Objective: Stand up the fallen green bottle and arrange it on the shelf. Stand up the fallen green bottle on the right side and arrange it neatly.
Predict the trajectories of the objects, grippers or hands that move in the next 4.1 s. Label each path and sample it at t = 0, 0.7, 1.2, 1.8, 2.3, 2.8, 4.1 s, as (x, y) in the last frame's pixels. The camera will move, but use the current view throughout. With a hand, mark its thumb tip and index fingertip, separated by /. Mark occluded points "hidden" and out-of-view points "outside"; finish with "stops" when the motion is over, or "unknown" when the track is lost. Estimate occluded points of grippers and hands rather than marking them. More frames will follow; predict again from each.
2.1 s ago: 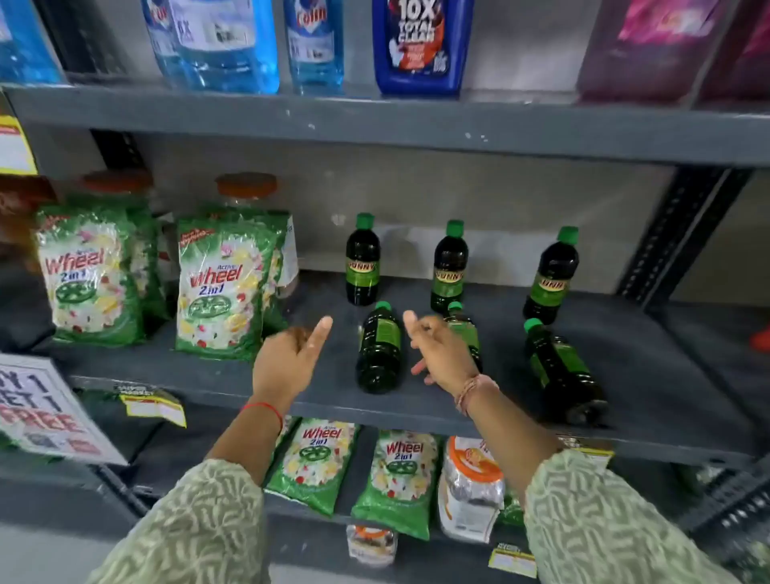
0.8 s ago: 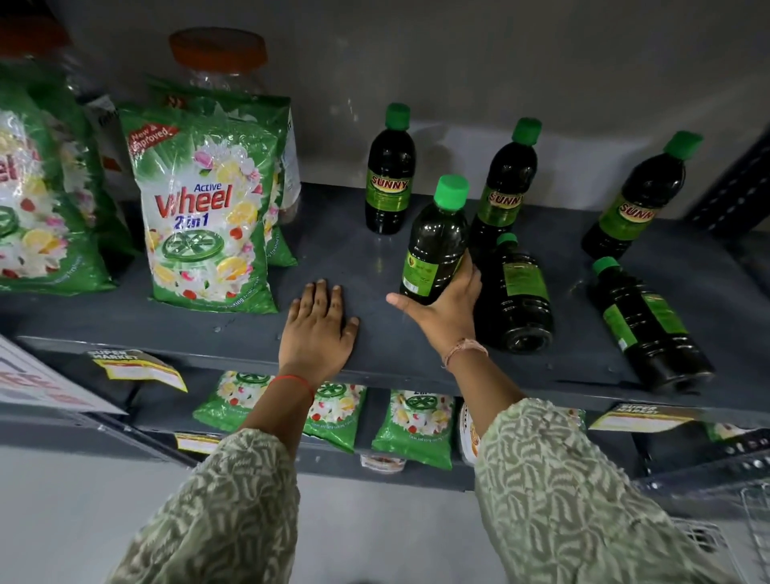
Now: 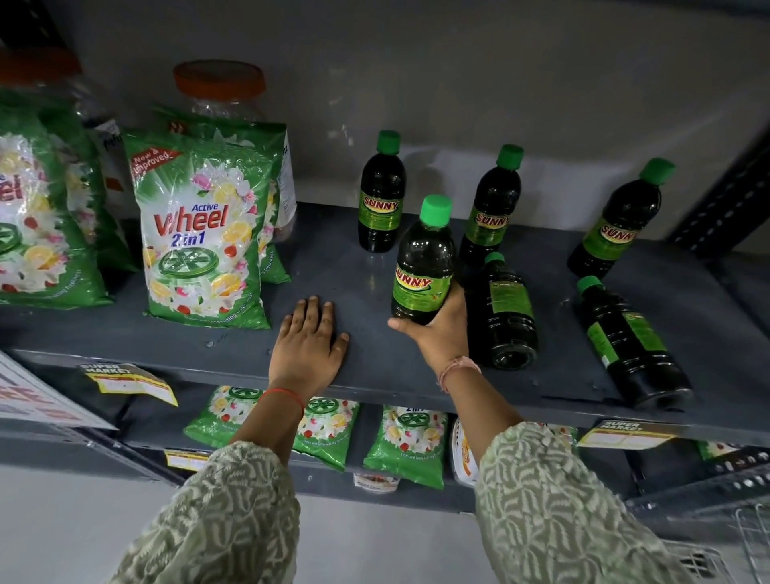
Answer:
dark Sunny bottle with green cap and label: (423, 265) (422, 268) (423, 311) (424, 318) stops
dark Sunny bottle with green cap and label: (507, 311) (507, 311) (507, 311) (507, 311) (511, 274) (506, 282) (501, 288)
left hand: (344, 328)/(326, 295) (343, 329)/(326, 296) (343, 332)/(330, 301) (355, 336)/(345, 305) stops
right hand: (388, 320)/(435, 281) (397, 323)/(429, 293) (398, 377)/(429, 343) (465, 348)/(527, 318) (469, 311)/(523, 306) (469, 333)/(525, 292) (485, 343)/(505, 312)

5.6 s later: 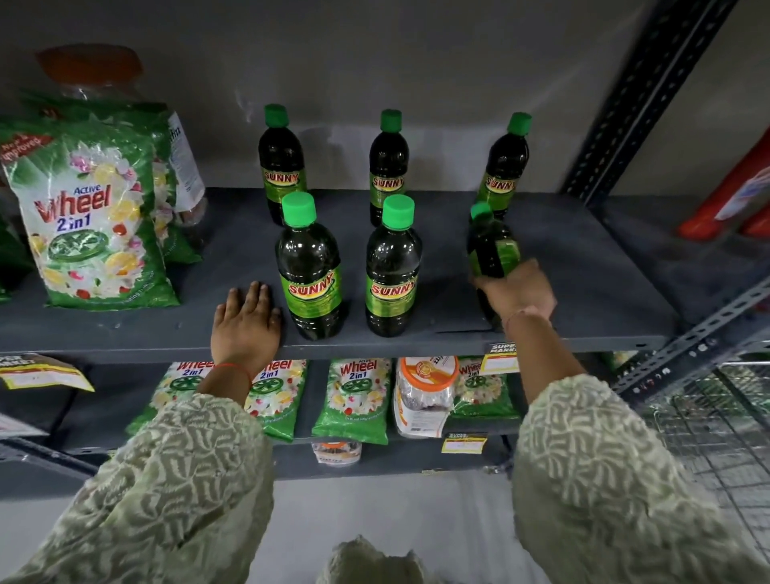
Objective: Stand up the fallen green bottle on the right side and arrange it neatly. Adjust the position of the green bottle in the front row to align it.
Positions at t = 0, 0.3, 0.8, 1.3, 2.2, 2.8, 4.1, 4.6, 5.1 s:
dark Sunny bottle with green cap and label: (309, 270) (309, 270) (309, 270) (309, 270) (309, 270) (309, 270) (309, 270) (309, 270) (277, 265)
dark Sunny bottle with green cap and label: (392, 269) (392, 269) (392, 269) (392, 269) (392, 269) (392, 269) (426, 262) (428, 263) (422, 259)
dark Sunny bottle with green cap and label: (493, 255) (474, 243) (478, 241) (464, 250) (464, 264) (465, 267) (553, 267) (562, 266) (562, 266)
left hand: (275, 306)/(262, 281) (274, 306)/(262, 280) (274, 306)/(262, 280) (273, 306)/(262, 280) (275, 307)/(263, 281) (264, 309)/(260, 293) (444, 315)/(412, 295) (379, 323)/(310, 324) (318, 314)/(269, 294)
right hand: (468, 273)/(512, 273) (433, 278)/(492, 259) (431, 284)/(488, 256) (443, 302)/(463, 271) (451, 320)/(478, 288) (450, 327)/(475, 287) (520, 322)/(554, 293) (443, 352)/(482, 303) (399, 322)/(431, 288)

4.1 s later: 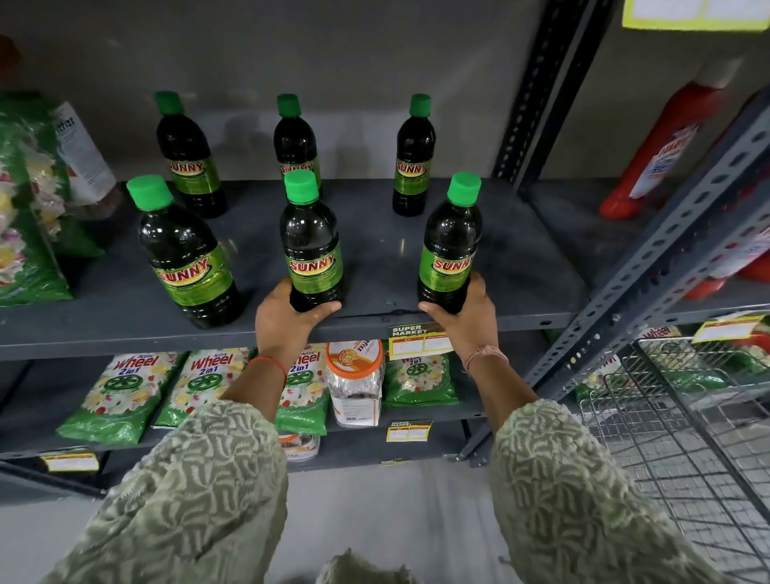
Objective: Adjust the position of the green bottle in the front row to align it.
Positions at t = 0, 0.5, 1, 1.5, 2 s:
dark Sunny bottle with green cap and label: (186, 256) (186, 256) (156, 253) (129, 249) (132, 249)
left hand: (339, 299)/(311, 281) (259, 307)/(196, 312) (208, 302)/(158, 284) (179, 302)/(134, 277) (178, 306)/(133, 276)
right hand: (420, 304)/(457, 275) (323, 334)/(370, 285) (296, 308)/(333, 273) (288, 308)/(331, 273) (286, 307)/(331, 270)

